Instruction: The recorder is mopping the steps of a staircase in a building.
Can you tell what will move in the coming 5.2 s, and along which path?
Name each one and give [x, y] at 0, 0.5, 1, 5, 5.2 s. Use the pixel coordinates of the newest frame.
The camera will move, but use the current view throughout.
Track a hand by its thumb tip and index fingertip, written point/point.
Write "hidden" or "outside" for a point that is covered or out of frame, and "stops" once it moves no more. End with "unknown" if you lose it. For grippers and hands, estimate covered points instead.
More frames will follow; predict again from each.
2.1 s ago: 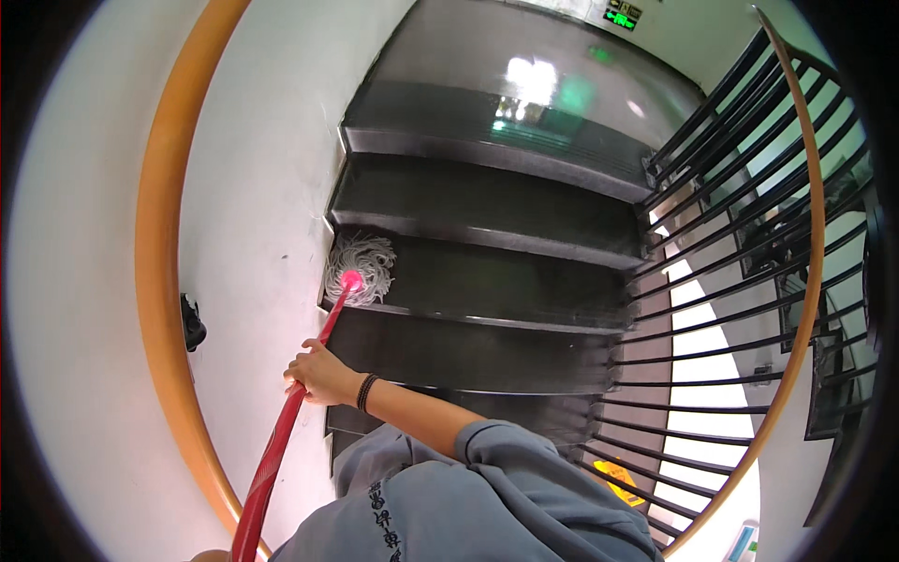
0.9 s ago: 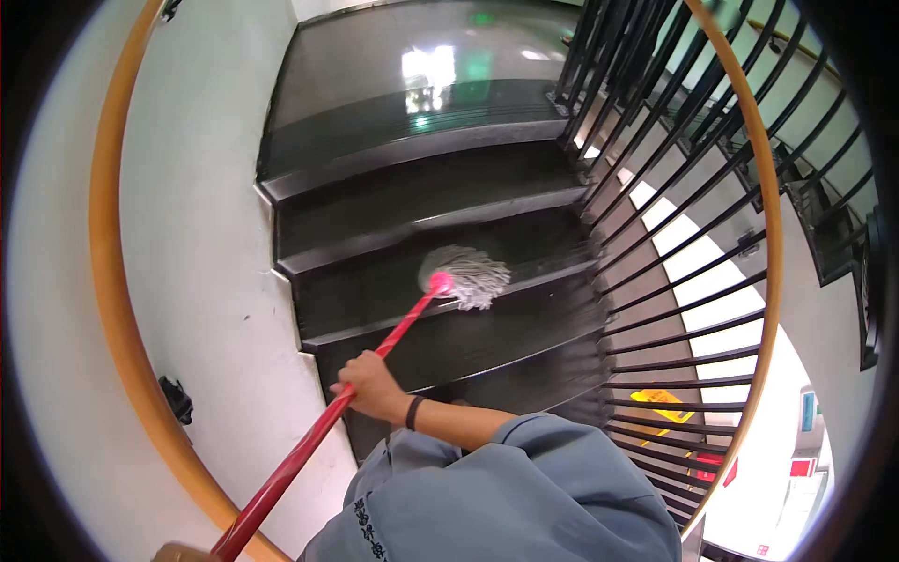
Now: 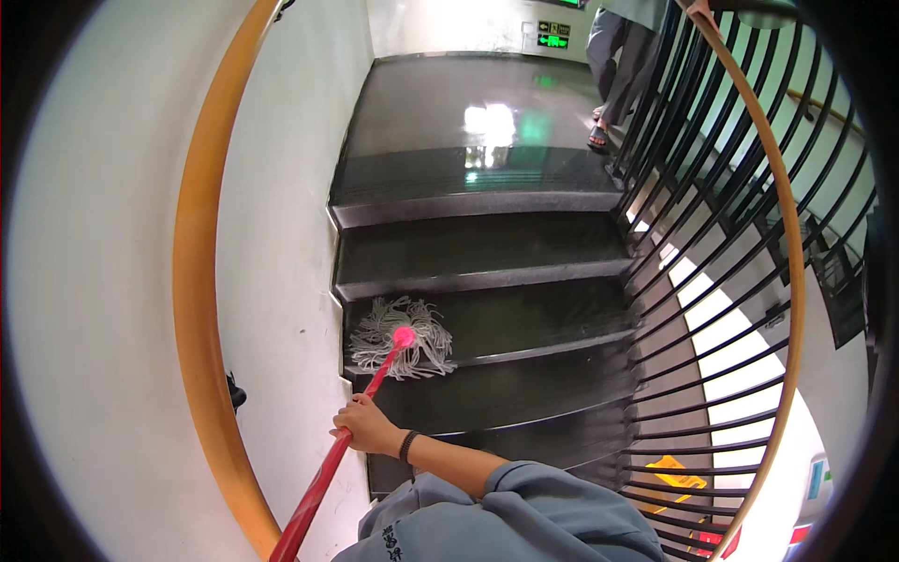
string mop with red handle: [341, 443] [308, 442] [302, 447] [529, 397] [569, 391]
right hand: [333, 435]/[346, 434] [323, 429]/[331, 423] [331, 431]/[339, 423] [513, 397]/[521, 393] [558, 391]/[564, 388]

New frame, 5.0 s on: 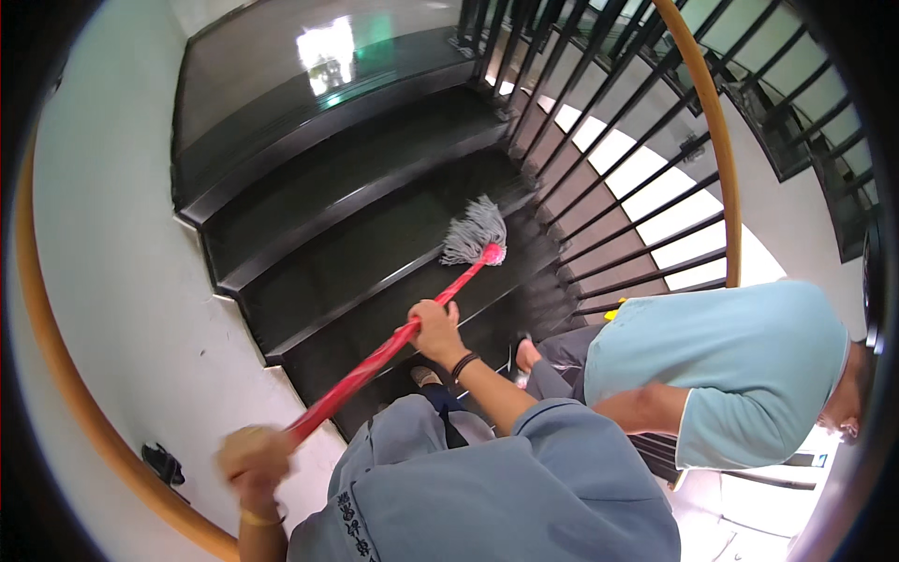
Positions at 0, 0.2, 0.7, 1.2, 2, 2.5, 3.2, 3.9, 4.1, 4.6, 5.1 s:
string mop with red handle: [403, 337] [456, 305] [387, 357] [282, 481] [494, 299] [449, 417] [361, 533] [509, 427] [527, 388] [479, 537] [466, 545]
left hand: [248, 473]/[261, 488] [370, 405]/[369, 410] [266, 492]/[260, 514] outside [436, 413]/[430, 419] outside outside [497, 551]/[503, 545] [514, 485]/[521, 484] outside outside
right hand: [406, 329]/[411, 322] [458, 297]/[463, 292] [383, 356]/[394, 351] [294, 480]/[296, 473] [481, 295]/[494, 296] [434, 394]/[453, 386] [353, 497]/[348, 499] [494, 349]/[500, 354] [494, 336]/[493, 332] [428, 457]/[423, 451] [394, 481]/[394, 473]

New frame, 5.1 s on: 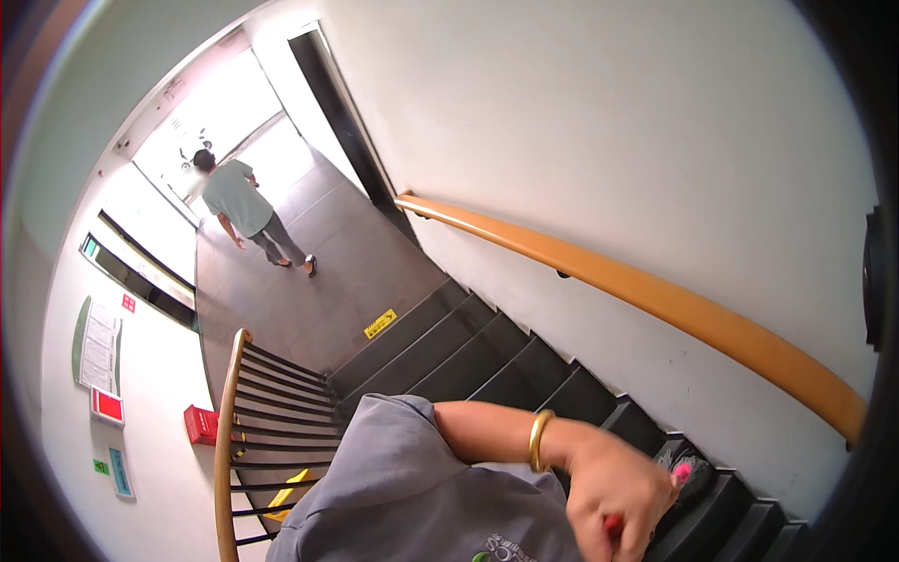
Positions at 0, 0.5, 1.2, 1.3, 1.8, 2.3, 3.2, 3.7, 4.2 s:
string mop with red handle: [646, 500] outside [625, 556] [645, 528] [647, 478] outside [580, 416] [489, 510] [483, 520]
left hand: outside/[597, 533] [669, 497]/[623, 502] [723, 414]/[711, 422] [715, 459]/[700, 455] [695, 425]/[673, 399] [581, 559]/[576, 546] [419, 379]/[443, 359] [449, 392]/[459, 380] [484, 429]/[472, 411]
right hand: [660, 476]/[660, 486] outside [597, 530]/[589, 543] [614, 496]/[609, 509] [607, 455]/[613, 461] outside [575, 392]/[577, 404] [496, 503]/[487, 513] [489, 523]/[481, 528]

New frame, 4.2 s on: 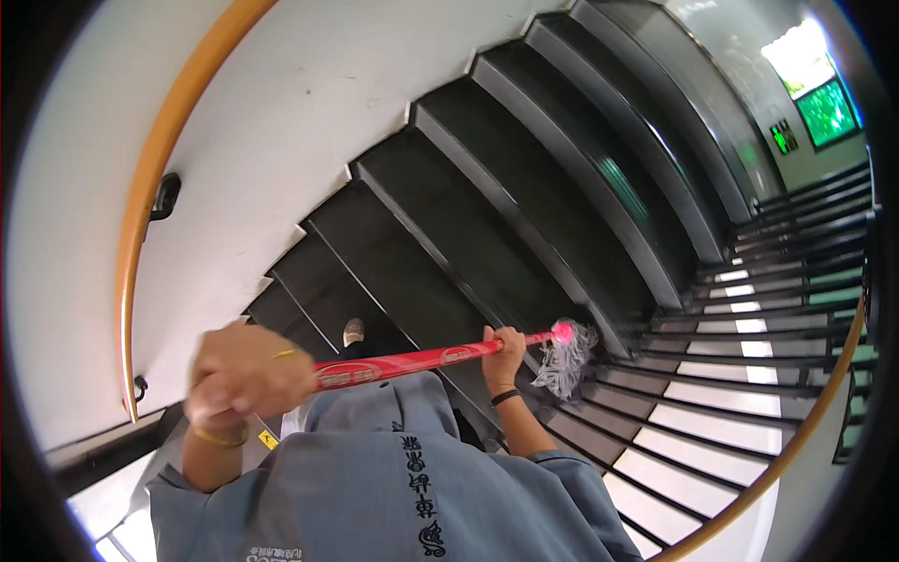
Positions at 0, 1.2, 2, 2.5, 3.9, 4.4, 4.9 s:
string mop with red handle: [475, 350] [459, 376] [291, 346] [241, 277] [206, 360] [224, 334] [246, 355]
left hand: [228, 390]/[226, 404] [180, 424]/[213, 444] [128, 539]/[132, 529] [102, 479]/[111, 468] [105, 511]/[109, 492] [159, 471]/[167, 477] [192, 514]/[194, 507]
right hand: [484, 330]/[493, 340] [469, 354]/[482, 362] [305, 331]/[321, 335] [270, 292]/[282, 285] [236, 338]/[250, 341] [250, 310]/[259, 307] [267, 319]/[276, 317]

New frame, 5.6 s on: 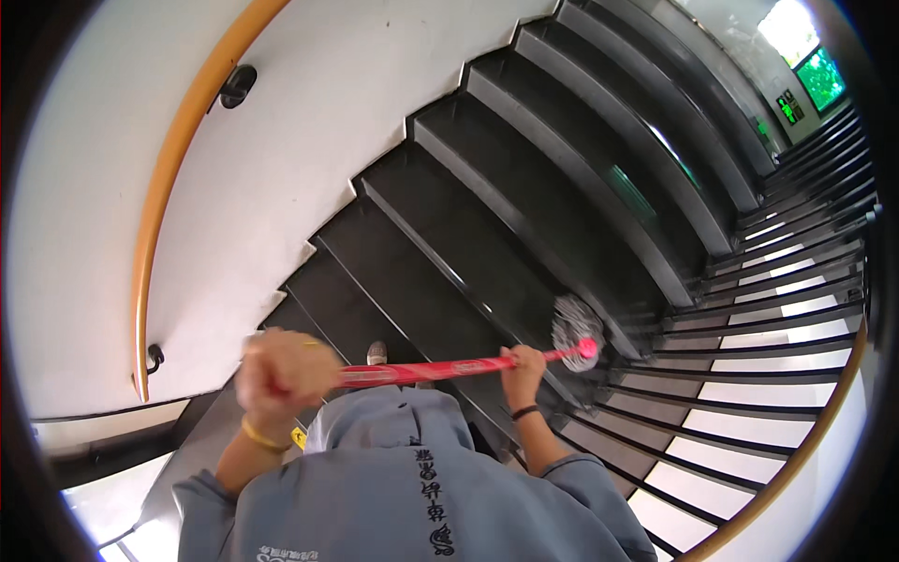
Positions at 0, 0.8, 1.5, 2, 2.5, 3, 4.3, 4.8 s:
string mop with red handle: [489, 365] [314, 302] [399, 321] [494, 386] [314, 267] [255, 292] [282, 389] [246, 341]
right hand: [493, 347]/[502, 358] [321, 274]/[338, 281] [412, 313]/[425, 315] [511, 368]/[518, 378] [346, 259]/[359, 260] [280, 304]/[290, 298] [299, 367]/[308, 379] [277, 317]/[284, 315]

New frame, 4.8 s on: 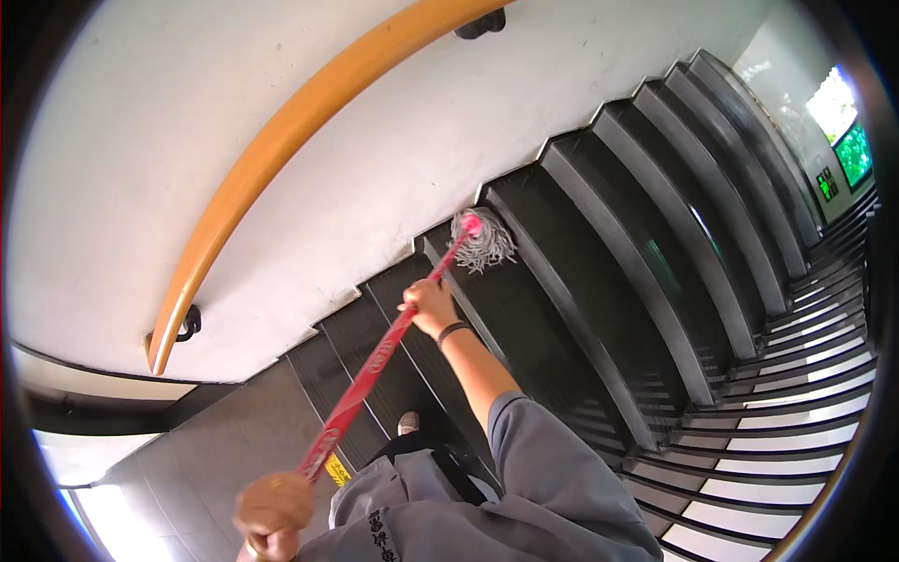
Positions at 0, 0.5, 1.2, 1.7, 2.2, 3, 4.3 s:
string mop with red handle: [400, 325] [413, 340] [423, 439] [566, 518] [458, 484] [424, 383] [360, 453]
left hand: [292, 537]/[288, 540] [321, 540]/[313, 551] outside outside outside [216, 537]/[246, 541] outside
right hand: [400, 307]/[410, 306] [407, 317]/[414, 314] [412, 401]/[427, 403] [556, 482]/[560, 493] [437, 428]/[452, 439] [431, 354]/[434, 354] [365, 420]/[382, 421]

